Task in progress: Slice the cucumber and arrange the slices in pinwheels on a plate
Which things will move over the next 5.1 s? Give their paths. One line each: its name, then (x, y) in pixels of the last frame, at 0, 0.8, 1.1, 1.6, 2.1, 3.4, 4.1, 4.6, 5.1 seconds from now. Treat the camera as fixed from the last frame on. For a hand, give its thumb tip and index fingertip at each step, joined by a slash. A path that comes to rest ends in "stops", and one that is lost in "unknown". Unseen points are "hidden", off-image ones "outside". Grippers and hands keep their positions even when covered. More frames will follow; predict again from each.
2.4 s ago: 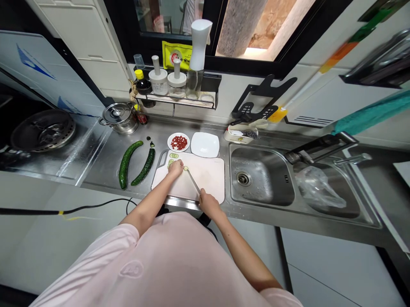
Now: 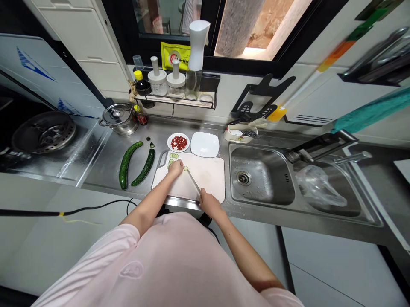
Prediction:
kitchen knife: (195, 183) (194, 183) (193, 182) (195, 183) (195, 185) (206, 181) stops
thin cucumber slice: (186, 168) (186, 169) (186, 168) (186, 168) (186, 169) (171, 165) (169, 170) hidden hidden
left hand: (183, 167)/(182, 166) (184, 167)/(182, 166) (183, 166)/(183, 166) (185, 170)/(185, 166) (185, 170)/(185, 167) (173, 169)/(174, 166) (168, 170)/(168, 167) (174, 161)/(174, 155) (175, 158)/(176, 156)
right hand: (202, 197)/(201, 195) (200, 193)/(199, 191) (200, 193)/(199, 190) (202, 197)/(201, 194) (203, 199)/(202, 197) (210, 193)/(211, 193) stops

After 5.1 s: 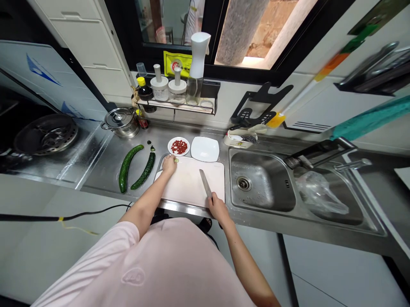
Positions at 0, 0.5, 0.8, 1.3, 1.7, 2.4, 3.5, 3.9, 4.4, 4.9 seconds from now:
kitchen knife: (206, 185) (206, 185) (205, 185) (196, 187) stops
thin cucumber slice: (176, 159) (183, 165) (187, 172) stops
left hand: (175, 162)/(176, 160) (181, 166)/(180, 164) (185, 173)/(185, 171) stops
right hand: (210, 198)/(210, 198) (210, 198)/(210, 198) (209, 198)/(210, 198) (202, 201)/(203, 200) (202, 201)/(203, 201) (201, 201)/(200, 199) (201, 199)/(200, 197) (202, 203)/(202, 199) (202, 199)/(201, 197) (201, 198)/(200, 196)

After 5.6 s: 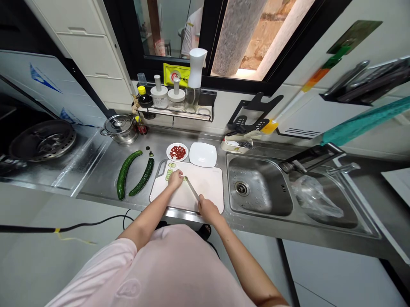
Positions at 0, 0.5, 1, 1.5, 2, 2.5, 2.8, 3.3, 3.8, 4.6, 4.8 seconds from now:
kitchen knife: (193, 191) (194, 191) (193, 191) (194, 193) (194, 192) (193, 191) (193, 191) (193, 191) (194, 192) (199, 192) (206, 190)
right hand: (200, 203)/(199, 201) (200, 203)/(199, 201) (200, 204)/(199, 202) (202, 207)/(201, 205) (201, 206)/(200, 204) (200, 204)/(199, 201) (200, 204)/(199, 202) (199, 203)/(198, 201) (202, 208)/(201, 205) (206, 206)/(206, 206) (209, 203)/(210, 203)

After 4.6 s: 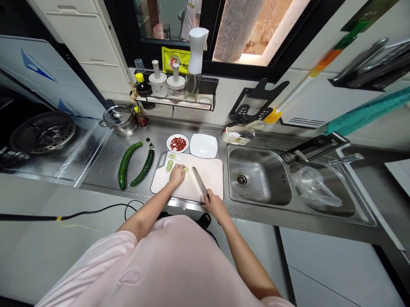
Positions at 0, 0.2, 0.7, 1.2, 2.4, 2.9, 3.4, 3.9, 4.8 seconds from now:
kitchen knife: (200, 182) (206, 180) (207, 179) stops
thin cucumber slice: (186, 170) (186, 169) (186, 169) (185, 171) (166, 172) hidden hidden hidden (167, 171)
thin cucumber slice: (174, 157) (174, 157) (174, 157) (174, 157) (174, 157) (174, 157) (174, 155) (182, 162) (185, 170)
left hand: (184, 171)/(185, 167) (185, 170)/(185, 168) (185, 169)/(185, 168) (183, 171)/(183, 171) (166, 172)/(166, 171) (169, 164)/(168, 162) (173, 158)/(173, 156) (180, 162)/(180, 160) (185, 166)/(187, 166)

